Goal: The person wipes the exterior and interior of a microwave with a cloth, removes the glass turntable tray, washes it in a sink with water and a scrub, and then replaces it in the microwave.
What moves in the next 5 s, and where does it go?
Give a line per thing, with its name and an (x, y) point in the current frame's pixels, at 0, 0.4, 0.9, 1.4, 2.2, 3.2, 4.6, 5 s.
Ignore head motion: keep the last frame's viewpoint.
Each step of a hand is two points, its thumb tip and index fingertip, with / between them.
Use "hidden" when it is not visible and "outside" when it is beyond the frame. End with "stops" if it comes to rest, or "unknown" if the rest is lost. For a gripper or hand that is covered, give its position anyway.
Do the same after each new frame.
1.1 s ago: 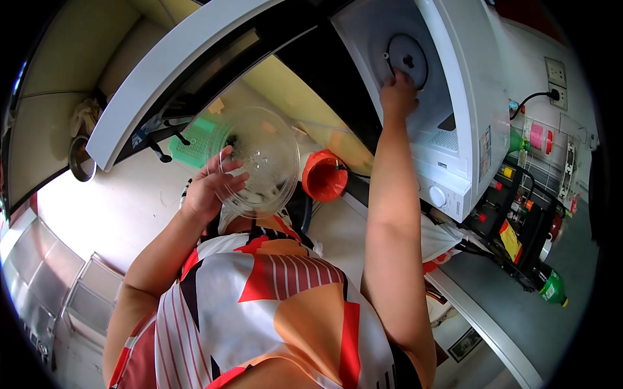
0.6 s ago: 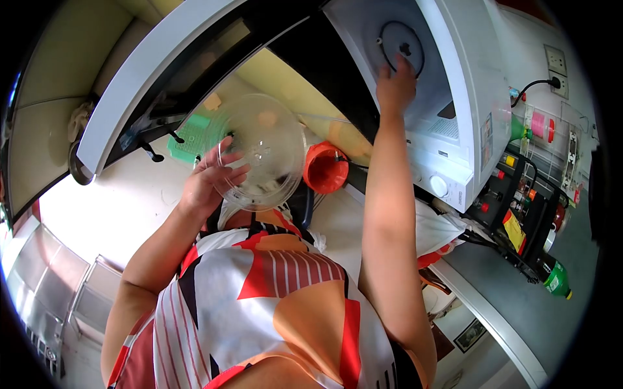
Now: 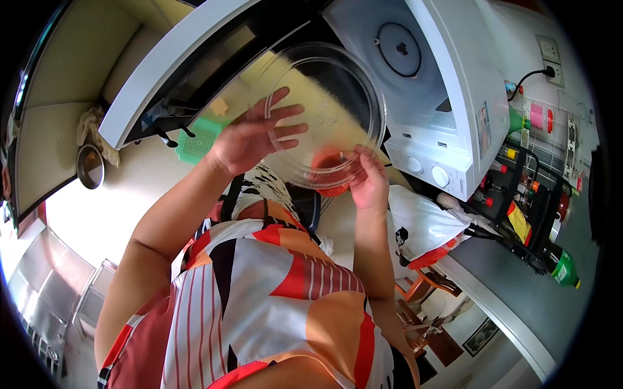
round glass turntable tray: (318, 115) (399, 58) (399, 47) (401, 50) stops
left hand: (273, 122)/(287, 92) (266, 146)/(281, 135) (248, 143)/(263, 131) (259, 138)/(273, 130) (247, 138)/(260, 130) (258, 141)/(270, 133) stops
right hand: (367, 155)/(358, 146) (410, 96)/(405, 90) (412, 83)/(407, 79) (405, 81)/(399, 78) (413, 91)/(415, 94) (378, 66)/(391, 56) (381, 64)/(400, 59) (376, 57)/(394, 54)

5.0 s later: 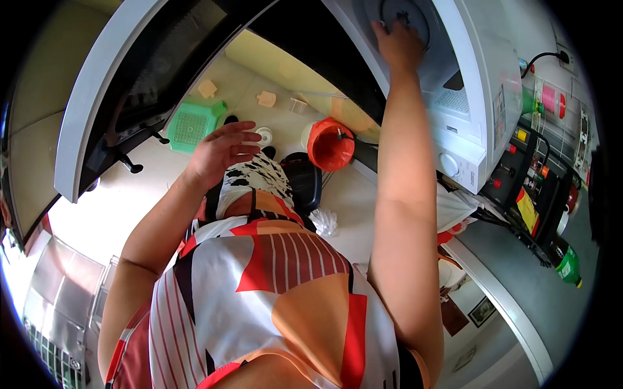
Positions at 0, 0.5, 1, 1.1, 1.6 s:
round glass turntable tray: (403, 21) (403, 24) (412, 34) (410, 31) (406, 27)
left hand: (240, 135)/(252, 125) (364, 46)/(360, 40) (401, 29)/(401, 30) (396, 27)/(395, 29) (390, 24)/(392, 24)
right hand: (373, 26)/(394, 23) (420, 62)/(421, 65) (440, 63)/(425, 64) (435, 58)/(423, 59) (419, 45)/(416, 44)

